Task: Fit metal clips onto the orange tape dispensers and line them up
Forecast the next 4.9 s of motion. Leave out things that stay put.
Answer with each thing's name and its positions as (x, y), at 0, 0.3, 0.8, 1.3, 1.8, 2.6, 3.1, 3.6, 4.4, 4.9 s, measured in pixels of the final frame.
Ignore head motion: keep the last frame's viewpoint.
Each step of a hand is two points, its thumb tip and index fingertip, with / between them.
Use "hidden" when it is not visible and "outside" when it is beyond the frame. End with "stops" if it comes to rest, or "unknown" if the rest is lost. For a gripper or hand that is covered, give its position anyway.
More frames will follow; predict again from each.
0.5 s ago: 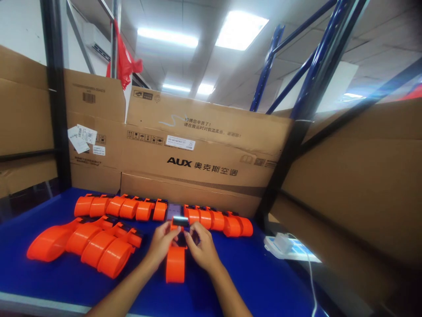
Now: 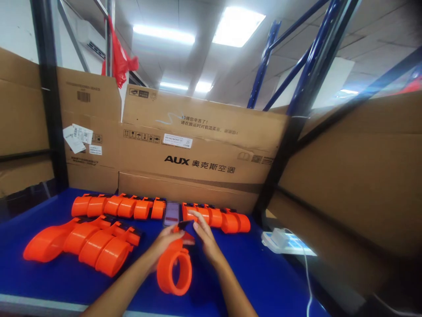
orange tape dispenser: (175, 264) (175, 266) (173, 269) (169, 263) (178, 265) (185, 255) (189, 242) (189, 242) (175, 227) (174, 220)
left hand: (186, 230)/(188, 224) (187, 235)/(191, 224) (184, 230)/(186, 223) (175, 221)/(179, 223) (179, 224)/(182, 223) (175, 219)/(175, 218) (178, 224)/(172, 214) (178, 225)/(173, 212) (179, 227)/(173, 217) (179, 225)/(175, 211)
right hand: (195, 221)/(190, 213) (189, 224)/(189, 221) (185, 226)/(193, 228) (195, 245)/(203, 249) (200, 233)/(201, 237) (190, 226)/(187, 219) (188, 230)/(187, 219) (188, 231)/(187, 217) (181, 242)/(183, 219) (185, 237)/(188, 215)

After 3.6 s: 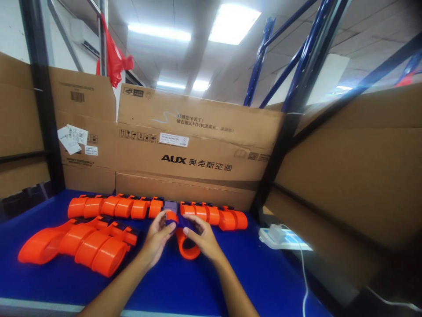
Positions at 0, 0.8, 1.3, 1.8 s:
orange tape dispenser: (185, 240) (172, 225) (171, 218) (182, 257)
left hand: (174, 223)/(170, 211) (176, 225)/(169, 215) (175, 223)/(171, 209) (176, 223)/(177, 223)
right hand: (184, 229)/(184, 215) (178, 240)/(180, 217) (181, 235)/(185, 212) (185, 226)/(187, 243)

